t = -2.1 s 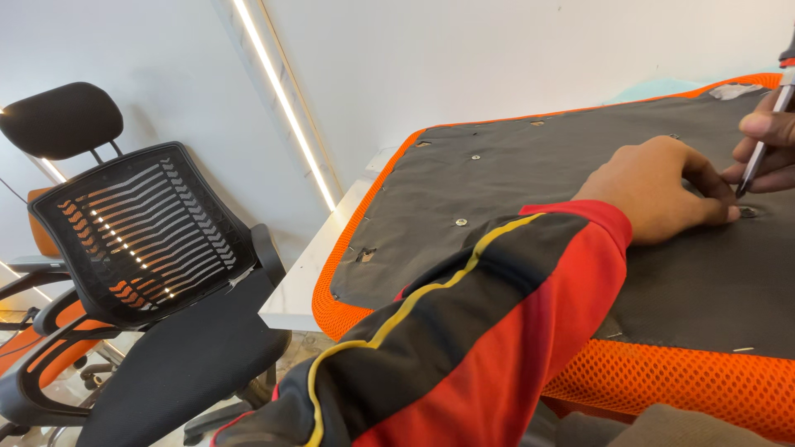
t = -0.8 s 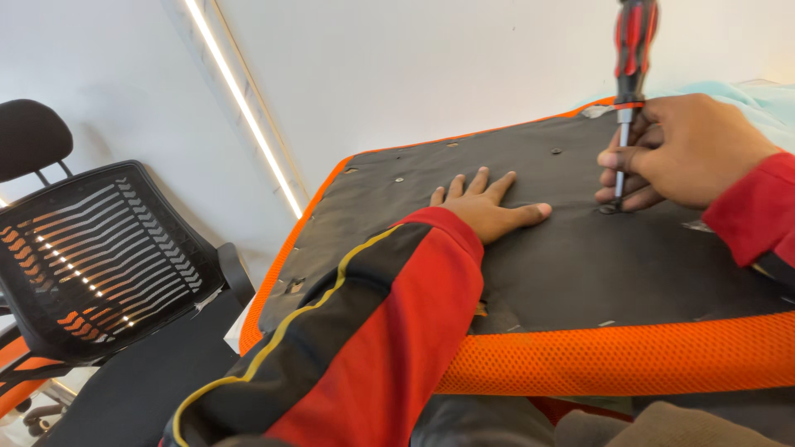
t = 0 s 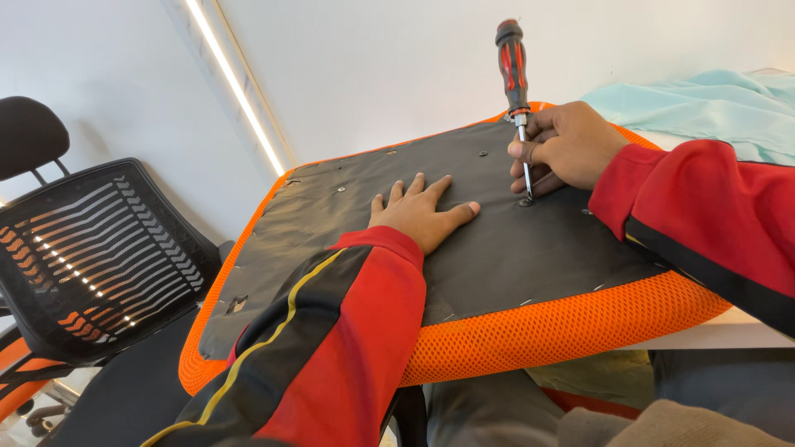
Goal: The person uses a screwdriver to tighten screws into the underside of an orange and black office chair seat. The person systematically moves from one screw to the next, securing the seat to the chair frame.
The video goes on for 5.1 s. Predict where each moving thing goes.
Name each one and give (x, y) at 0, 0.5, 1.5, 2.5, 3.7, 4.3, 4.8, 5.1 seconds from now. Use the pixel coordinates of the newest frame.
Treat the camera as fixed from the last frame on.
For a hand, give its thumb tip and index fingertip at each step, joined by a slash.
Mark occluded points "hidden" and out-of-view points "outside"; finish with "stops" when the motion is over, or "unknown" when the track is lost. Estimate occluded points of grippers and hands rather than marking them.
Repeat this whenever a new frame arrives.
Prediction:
left hand: (478, 210)/(445, 180) (532, 218)/(517, 204) (511, 204)/(511, 197) (524, 204)/(506, 202) (522, 206)/(506, 203) (508, 206)/(507, 187) stops
right hand: (514, 146)/(516, 153) (513, 157)/(514, 158) (507, 162)/(506, 157) (494, 85)/(493, 92) (505, 160)/(507, 141) (518, 154)/(520, 144) (511, 152)/(507, 140) (514, 160)/(515, 155)

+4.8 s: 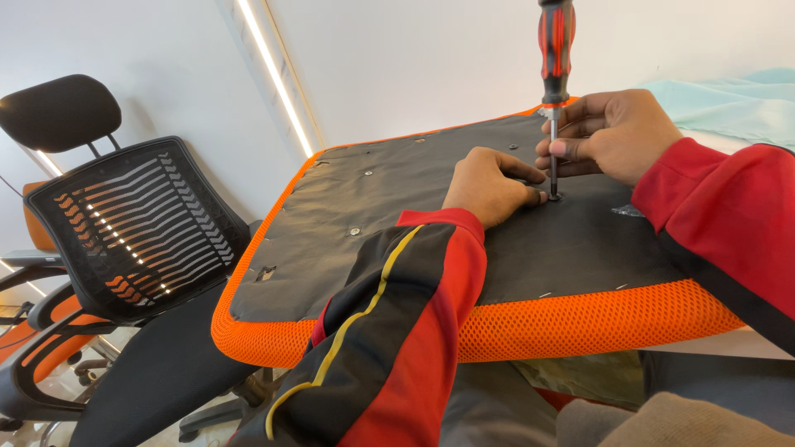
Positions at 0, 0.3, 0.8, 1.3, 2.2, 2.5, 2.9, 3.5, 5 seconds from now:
left hand: (541, 198)/(541, 175) (541, 198)/(538, 176) (542, 199)/(542, 176) (545, 201)/(543, 178) (548, 202)/(544, 164) (547, 203)/(545, 161) (547, 202)/(545, 159) (547, 203)/(545, 161) (551, 203)/(545, 165)
right hand: (548, 139)/(543, 127) (549, 148)/(550, 143) (551, 147)/(548, 137) (551, 139)/(538, 131) (556, 135)/(538, 119) (549, 146)/(546, 134) stops

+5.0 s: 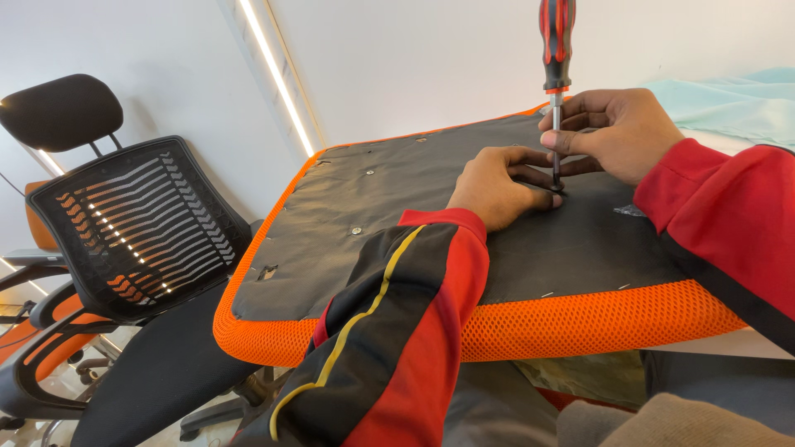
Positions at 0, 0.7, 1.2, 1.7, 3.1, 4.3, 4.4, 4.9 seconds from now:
red and black screwdriver: (556, 77) (506, 90) (459, 108) (457, 110) (454, 110) (494, 119) (493, 119) (484, 123)
orange and black chair seat: (483, 228) (441, 245) (404, 264) stops
small dark screw: (556, 187) (520, 197) (477, 215) (478, 214) (478, 214) (454, 186) stops
left hand: (554, 203)/(548, 164) (523, 207)/(511, 177) (478, 225)/(471, 179) (479, 224)/(476, 190) (481, 226)/(480, 202) (456, 194)/(459, 174) (457, 194)/(460, 174) (461, 188)/(459, 175)
right hand: (550, 137)/(547, 127) (504, 150)/(502, 146) (467, 168)/(459, 161) (466, 173)/(456, 165) (469, 172)/(456, 164) (482, 186)/(476, 178) (483, 187)/(479, 181) (480, 195)/(475, 189)

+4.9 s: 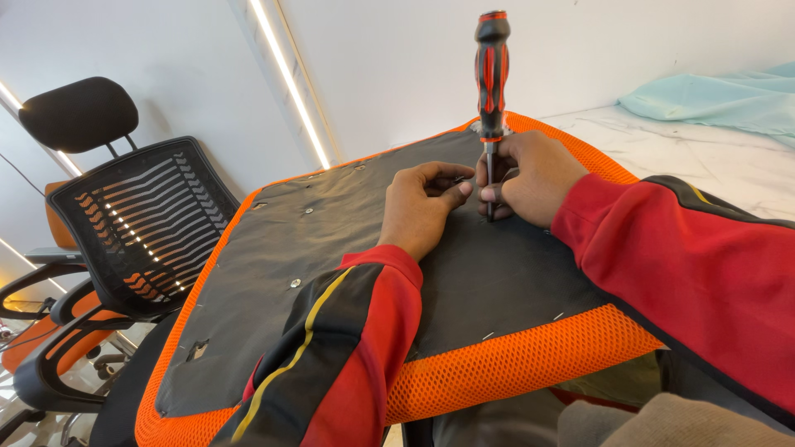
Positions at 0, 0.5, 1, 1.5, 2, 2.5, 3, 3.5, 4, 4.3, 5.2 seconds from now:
red and black screwdriver: (492, 119) (495, 119) (583, 83) (516, 110) (489, 118) (475, 123) (486, 115) (603, 78) (569, 101) (514, 114) (440, 117)
orange and black chair seat: (415, 263) (415, 263) (415, 263) (413, 253) (440, 253) (437, 251) (452, 234) (536, 194) (517, 191) (485, 190) (487, 187)
small dark screw: (462, 180) (455, 177) (472, 193) (447, 178) (363, 206) (367, 218) (408, 203) (538, 181) (501, 197) (415, 196) (417, 223)
left hand: (468, 186)/(467, 172) (462, 180)/(462, 171) (480, 202)/(476, 189) (457, 183)/(456, 170) (365, 209)/(374, 201) (376, 227)/(379, 214) (416, 214)/(418, 199) (544, 189)/(543, 177) (502, 197)/(498, 194) (422, 198)/(423, 190) (419, 238)/(408, 177)
right hand: (487, 192)/(483, 186) (487, 188)/(481, 182) (554, 150)/(552, 154) (495, 180)/(496, 179) (477, 187)/(473, 183) (473, 192)/(469, 192) (499, 173)/(493, 179) (594, 131)/(588, 131) (540, 161)/(540, 157) (484, 173)/(484, 169) (423, 178)/(422, 172)

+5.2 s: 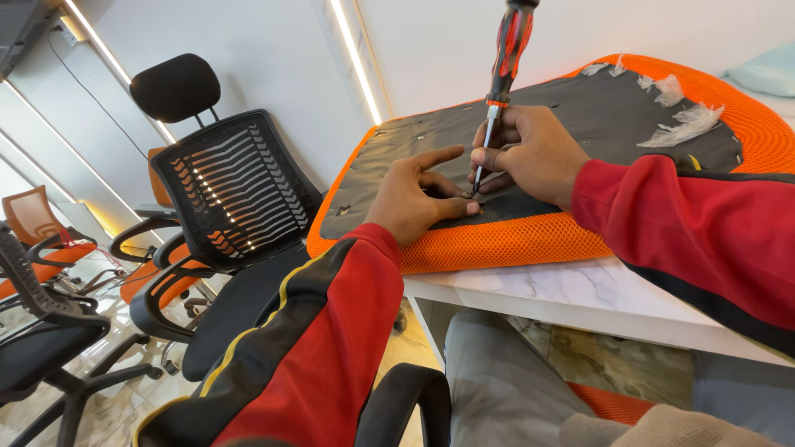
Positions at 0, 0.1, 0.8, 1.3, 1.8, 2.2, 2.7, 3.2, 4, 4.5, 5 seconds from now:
red and black screwdriver: (499, 89) (489, 85) (473, 88) (465, 91) (462, 98) (433, 96) (436, 99) (437, 99) (442, 98) (432, 101) (423, 105)
small dark screw: (471, 196) (469, 195) (462, 199) (464, 200) (461, 203) (457, 199) stops
left hand: (472, 211)/(463, 151) (471, 211)/(459, 149) (468, 216)/(462, 173) (465, 216)/(461, 177) (467, 214)/(465, 184) (460, 210)/(457, 188) (446, 210)/(454, 173) (442, 207)/(454, 170) (456, 212)/(456, 178) stops
right hand: (479, 152)/(478, 146) (469, 148)/(471, 143) (458, 150)/(463, 144) (455, 153)/(462, 146) (451, 164)/(458, 155) (444, 150)/(429, 151) (439, 157)/(440, 150) (440, 158)/(444, 148) (447, 152)/(438, 146) (442, 154)/(438, 145) (443, 154)/(431, 145)

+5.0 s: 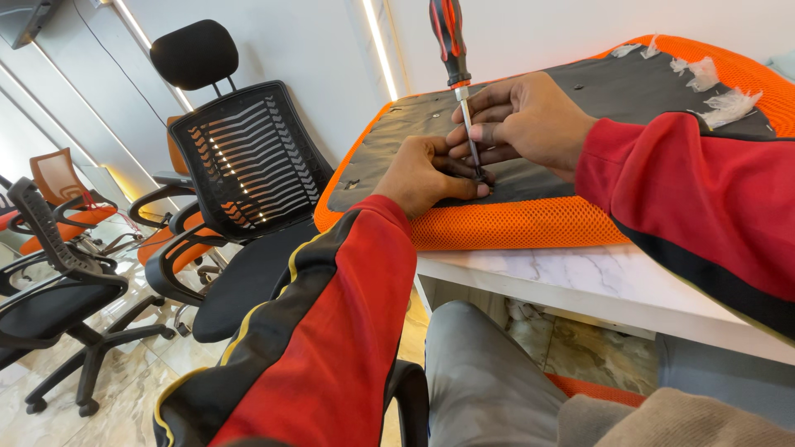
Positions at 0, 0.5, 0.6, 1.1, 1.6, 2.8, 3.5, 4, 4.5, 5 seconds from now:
left hand: (480, 187)/(484, 159) (481, 189)/(486, 160) (481, 188)/(486, 159) (484, 188)/(489, 159) (478, 185)/(484, 151) (408, 151)/(417, 114) (441, 167)/(456, 149) (445, 165)/(456, 150) (443, 168)/(462, 157) (442, 169)/(455, 155)
right hand: (474, 128)/(462, 118) (469, 131)/(464, 120) (468, 129)/(466, 116) (471, 122)/(461, 117) (471, 127)/(471, 119) (467, 134)/(459, 129) (473, 139)/(473, 128) (470, 132)/(461, 126) (467, 145)/(471, 131) (472, 140)/(463, 135)

